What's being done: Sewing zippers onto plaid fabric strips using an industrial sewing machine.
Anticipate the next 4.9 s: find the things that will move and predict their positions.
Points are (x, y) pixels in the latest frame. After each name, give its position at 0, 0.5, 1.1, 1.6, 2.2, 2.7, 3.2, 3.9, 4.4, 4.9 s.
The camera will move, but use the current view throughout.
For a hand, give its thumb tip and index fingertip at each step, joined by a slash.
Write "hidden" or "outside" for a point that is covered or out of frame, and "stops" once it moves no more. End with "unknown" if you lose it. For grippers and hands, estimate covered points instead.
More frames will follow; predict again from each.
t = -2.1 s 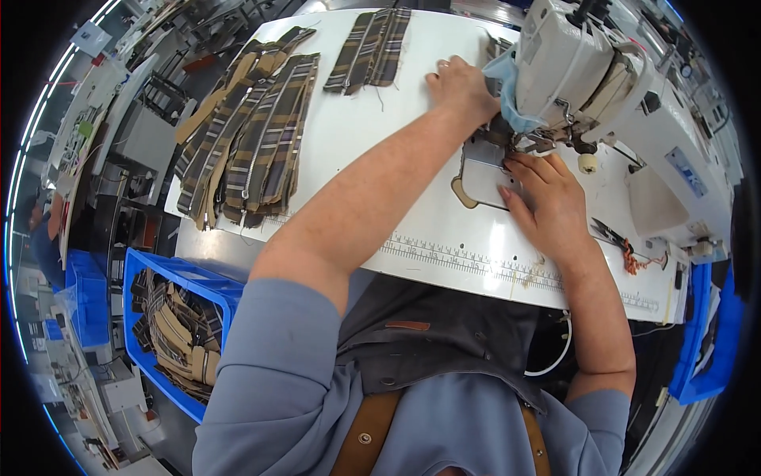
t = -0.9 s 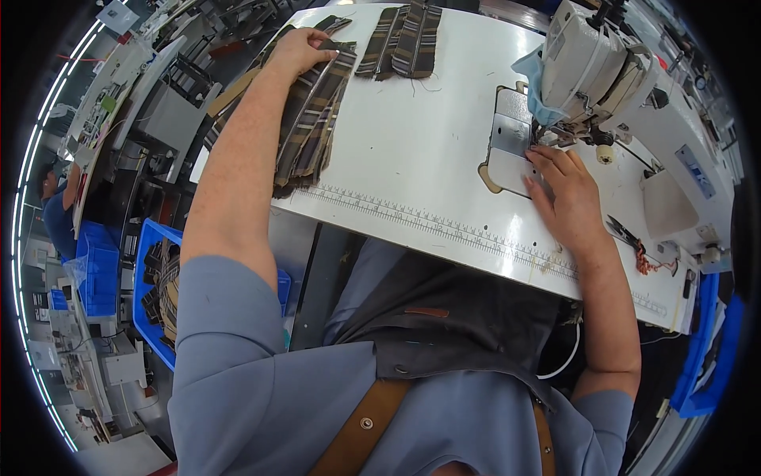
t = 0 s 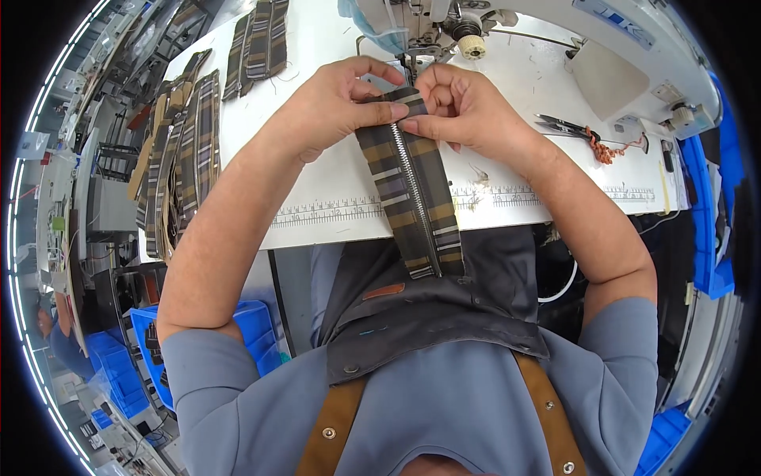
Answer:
plaid zipper strip: (410, 184) (404, 187) (408, 180) (408, 178) (396, 114) (382, 60) (377, 34) (351, 68) (326, 63) (306, 101)
left hand: (404, 111)/(394, 101) (402, 87)/(397, 80) (405, 81)/(389, 68) (415, 164)/(411, 114) (416, 162)/(410, 112) (410, 138)/(405, 97) (394, 81)/(395, 65) (348, 114)/(379, 102) (373, 147)/(378, 142) (289, 39)/outside
right hand: (403, 128)/(433, 121) (425, 116)/(413, 99) (432, 105)/(418, 97) (425, 120)/(425, 93) (427, 124)/(421, 91) (419, 121)/(422, 91) (423, 112)/(425, 93) (422, 107)/(422, 93) (432, 111)/(428, 102) (425, 109)/(424, 103)

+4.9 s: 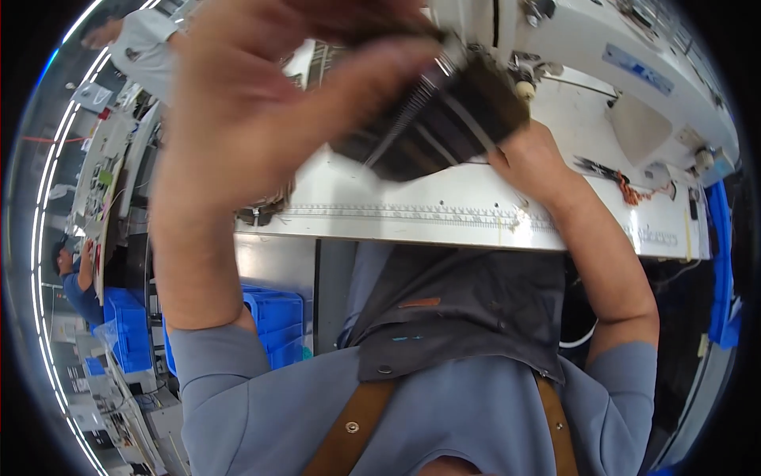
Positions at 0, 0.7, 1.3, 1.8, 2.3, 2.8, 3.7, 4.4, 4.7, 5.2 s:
plaid zipper strip: (422, 113) (458, 217) (462, 212) (464, 212) (463, 190) (455, 139) (434, 61) (351, 50) (341, 58) (341, 58)
left hand: (409, 70)/(408, 34) (448, 125)/(445, 107) (454, 131)/(462, 119) (453, 128)/(464, 117) (460, 147)/(465, 119) (459, 147)/(465, 121) (455, 115)/(461, 106) (346, 80)/(352, 76) (254, 117)/(232, 113) (243, 134)/(228, 135)
right hand: (482, 142)/(482, 138) (484, 154)/(472, 140) (488, 142)/(476, 126) (487, 143)/(480, 126) stops

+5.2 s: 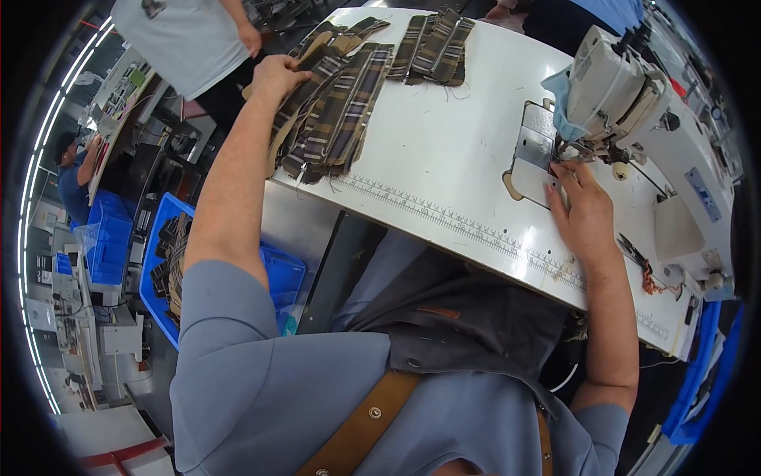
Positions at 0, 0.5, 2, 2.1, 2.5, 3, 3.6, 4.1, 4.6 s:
plaid zipper strip: (296, 104) (483, 224) (510, 243) (510, 243) (510, 244) (517, 218) (532, 159) (535, 117) (536, 92)
left hand: (309, 79)/(292, 74) (508, 161)/(518, 124) (535, 167)/(539, 160) (537, 166)/(540, 160) (538, 164)/(542, 156) (530, 185)/(544, 161) (529, 182)/(544, 161) (532, 166)/(543, 154) (519, 134)/(528, 138)

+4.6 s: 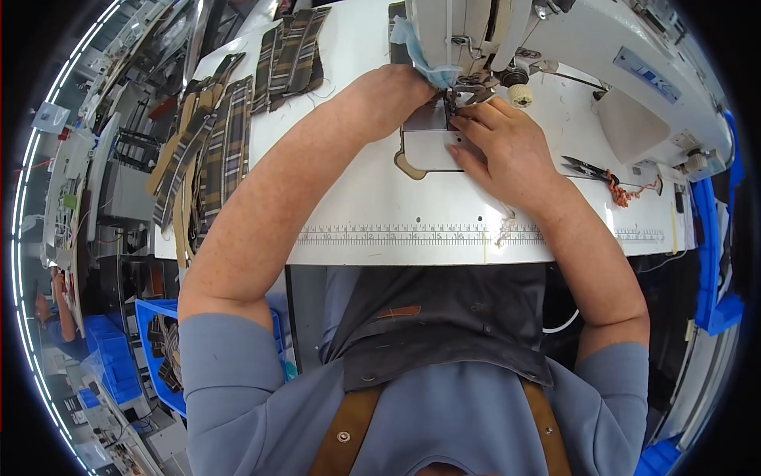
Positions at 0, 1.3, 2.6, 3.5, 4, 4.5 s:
plaid zipper strip: (404, 48) (181, 221) (429, 217) (438, 188) (428, 137) (414, 81)
left hand: (405, 100)/(419, 97) (88, 163)/(76, 88) (427, 127)/(437, 110) (442, 182)/(444, 130) (438, 164)/(441, 123) (435, 137)/(437, 109)

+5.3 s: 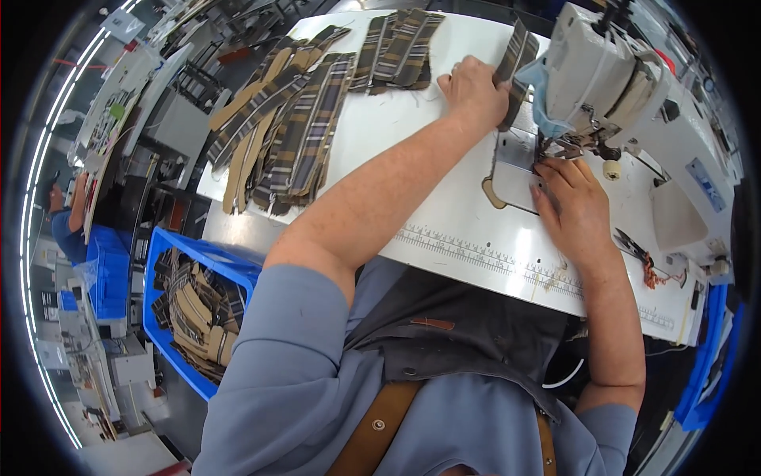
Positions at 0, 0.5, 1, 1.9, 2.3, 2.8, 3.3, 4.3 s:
plaid zipper strip: (515, 71) (402, 48) stops
plaid zipper strip with purple checks: (313, 125) (313, 127) (309, 132) (508, 239) (503, 251) (508, 248) (502, 241) (520, 172)
left hand: (509, 88)/(492, 87) (332, 78)/(312, 67) (334, 81)/(324, 66) (517, 171)/(514, 152) (518, 161)/(510, 144) (527, 151)/(523, 139) (522, 143)/(517, 135) (518, 227)/(527, 185)
right hand: (543, 191)/(544, 171) (541, 188)/(541, 167) (542, 189)/(543, 170) (534, 196)/(542, 163) (535, 204)/(526, 185) (538, 195)/(529, 175) (538, 194)/(529, 175) (536, 197)/(540, 171)

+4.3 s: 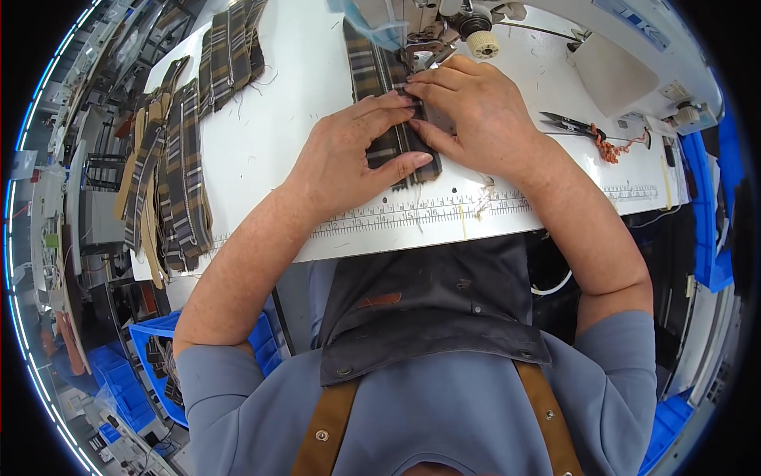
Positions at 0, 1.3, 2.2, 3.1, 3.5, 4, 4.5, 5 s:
plaid zipper strip with purple checks: (388, 105) (316, 41) (392, 209) (398, 197) (399, 191) (398, 174) (389, 117) (370, 57)
left hand: (418, 163)/(407, 113) (344, 86)/(378, 64) (394, 116)/(394, 115) (392, 85)/(384, 72) (395, 82)/(387, 69) (410, 142)/(404, 99) (413, 140)/(404, 98) (406, 123)/(405, 94)
right hand: (424, 121)/(416, 91) (423, 107)/(422, 93) (404, 108)/(411, 116) (416, 119)/(424, 90) (418, 109)/(425, 86) (421, 117)/(420, 88) (421, 117)/(420, 87) (426, 110)/(423, 86)

